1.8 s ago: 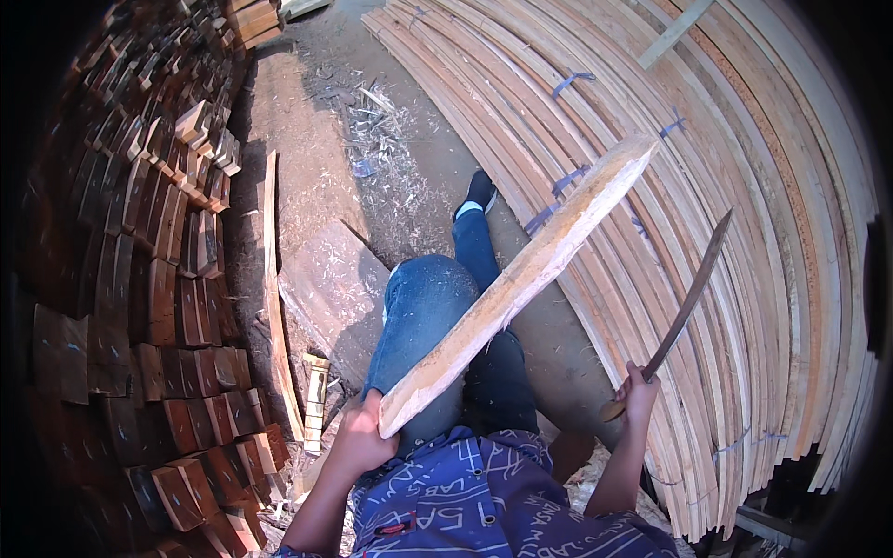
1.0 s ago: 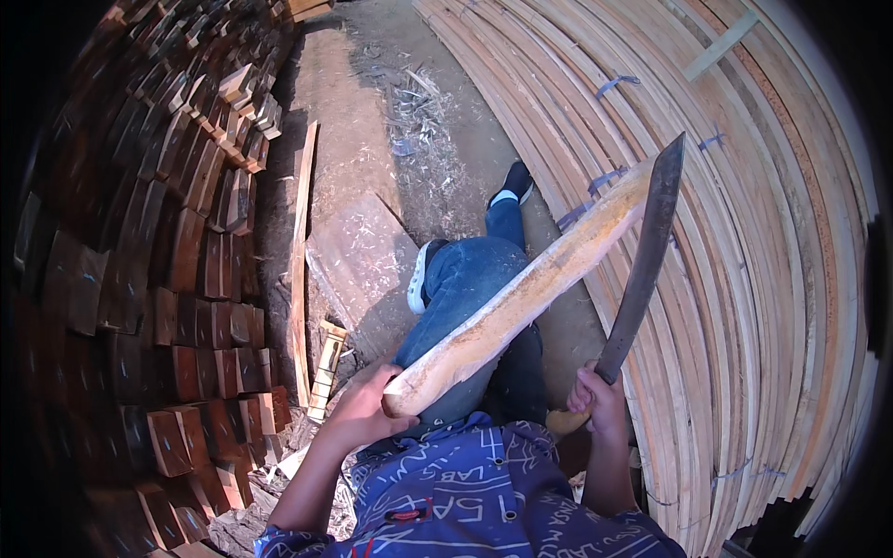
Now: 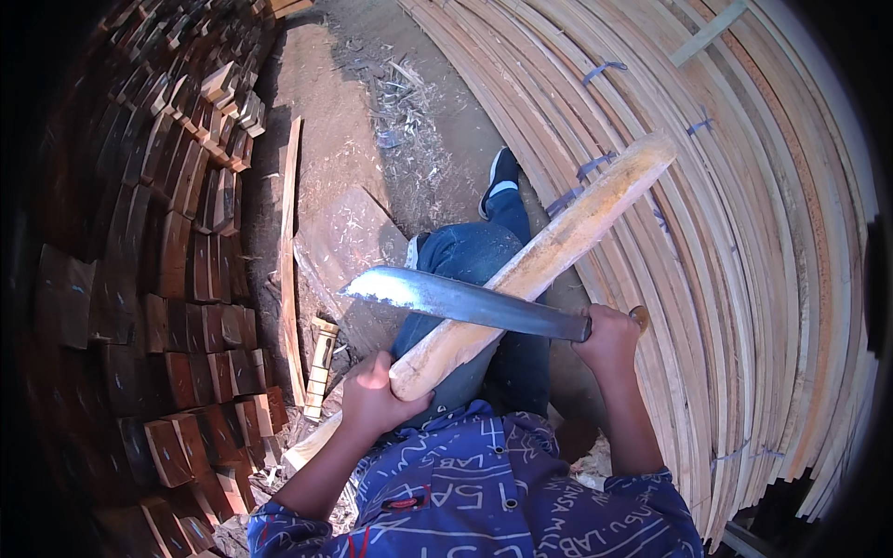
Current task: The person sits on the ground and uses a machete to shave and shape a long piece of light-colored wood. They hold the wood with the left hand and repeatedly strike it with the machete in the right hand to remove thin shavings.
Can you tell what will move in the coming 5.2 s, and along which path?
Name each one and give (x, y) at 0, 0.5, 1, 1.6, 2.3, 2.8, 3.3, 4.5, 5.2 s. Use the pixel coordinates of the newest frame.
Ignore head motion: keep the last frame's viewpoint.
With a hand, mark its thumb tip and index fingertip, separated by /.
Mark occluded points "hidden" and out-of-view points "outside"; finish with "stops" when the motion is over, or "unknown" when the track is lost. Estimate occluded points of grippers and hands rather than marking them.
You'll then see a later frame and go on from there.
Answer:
machete with wooden handle: (488, 308) (501, 288) (430, 312) (650, 215) (450, 272) (586, 236) (534, 227) (546, 225) (614, 215)
right hand: (580, 327)/(590, 322) (586, 346)/(595, 344) (524, 342)/(531, 338) (655, 301)/(661, 307) (534, 346)/(548, 351) (541, 328)/(552, 340) (529, 322)/(548, 332) (540, 324)/(552, 335) (563, 315)/(574, 328)

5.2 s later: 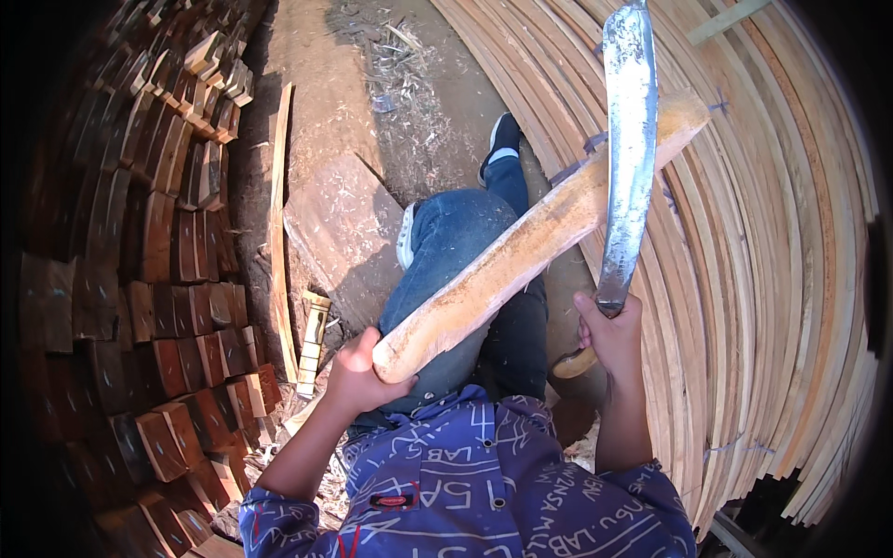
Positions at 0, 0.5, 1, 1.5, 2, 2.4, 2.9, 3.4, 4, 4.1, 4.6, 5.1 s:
machete with wooden handle: (629, 195) (649, 192) (659, 194) (611, 191) (583, 189) (572, 197) (589, 205) (600, 214) (657, 216) (599, 214) (612, 207) (619, 202)
left hand: (412, 380)/(380, 348) (410, 379)/(378, 350) (409, 380)/(377, 350) (408, 380)/(377, 349) (406, 380)/(385, 342) (398, 382)/(397, 341) stops
right hand: (568, 300)/(579, 315) (578, 297)/(589, 312) (579, 306)/(585, 318) (565, 322)/(574, 328) (560, 315)/(567, 319) (559, 320)/(568, 330) (565, 331)/(574, 339) (569, 334)/(578, 344) (574, 321)/(581, 334) (557, 326)/(567, 334) (553, 321)/(563, 331) (556, 315)/(565, 330)

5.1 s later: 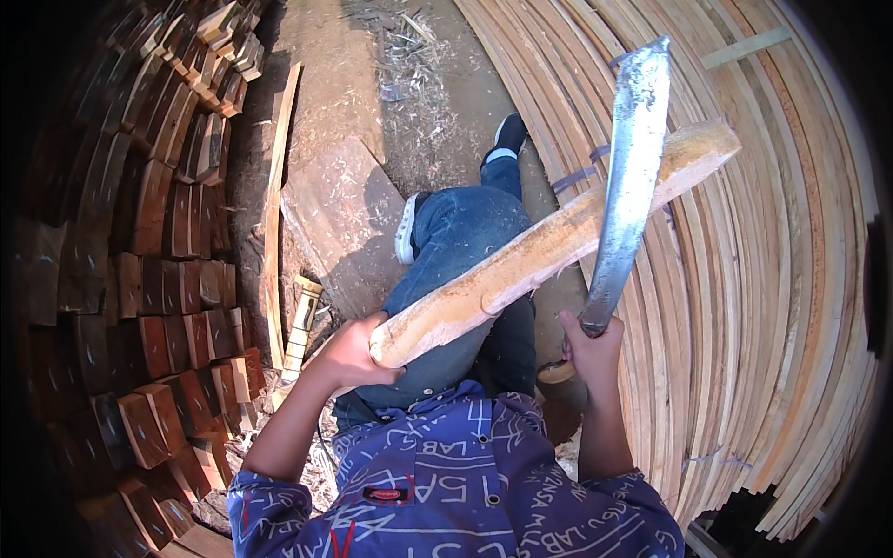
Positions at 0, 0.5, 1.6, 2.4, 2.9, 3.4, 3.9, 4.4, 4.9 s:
machete with wooden handle: (625, 212) (604, 210) (457, 273) (578, 219) (572, 230) (563, 237) (527, 246) (498, 267) (485, 277)
right hand: (556, 317)/(563, 333) (543, 318)/(552, 332) (513, 353)/(524, 348) (533, 341)/(540, 337) (534, 346)/(545, 347) (535, 353)/(548, 341) (531, 355)/(549, 330) (532, 365)/(553, 338) (530, 374)/(549, 340)

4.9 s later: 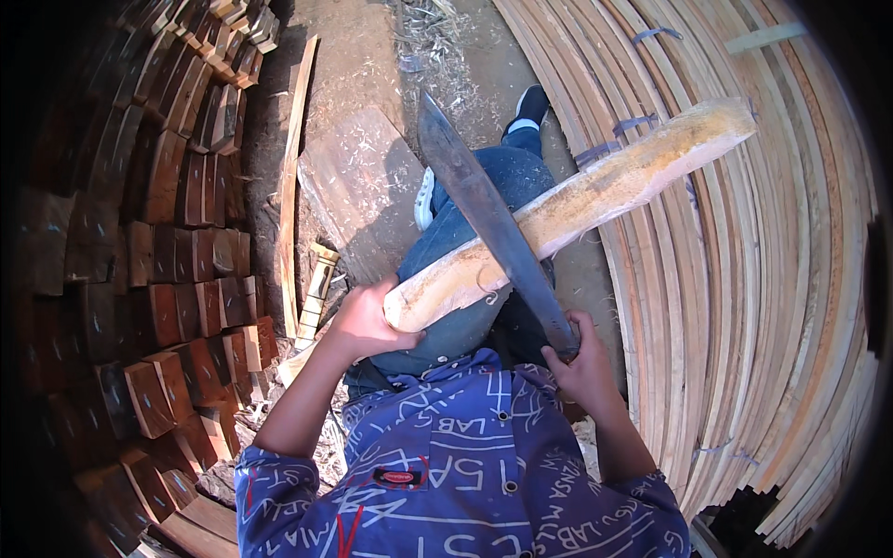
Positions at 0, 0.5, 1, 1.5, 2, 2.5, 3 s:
long light-colored piece of wood: (567, 211) (568, 209) (567, 209) (540, 218) (526, 213) (551, 183) (541, 172)
machete with wooden handle: (507, 243) (464, 286) (490, 242) (509, 225) (522, 218) (547, 149) (514, 172)
left hand: (414, 336)/(402, 295) (413, 334)/(401, 296) (419, 336)/(402, 291) (394, 349)/(357, 300) (378, 354)/(346, 328) (394, 343)/(385, 307) (385, 337)/(392, 294)
right hand: (550, 345)/(570, 311) (539, 358)/(555, 323) (537, 344)/(554, 313) (539, 329)/(553, 310) (537, 309)/(546, 307) (581, 258)/(589, 249) (575, 276)/(583, 266)

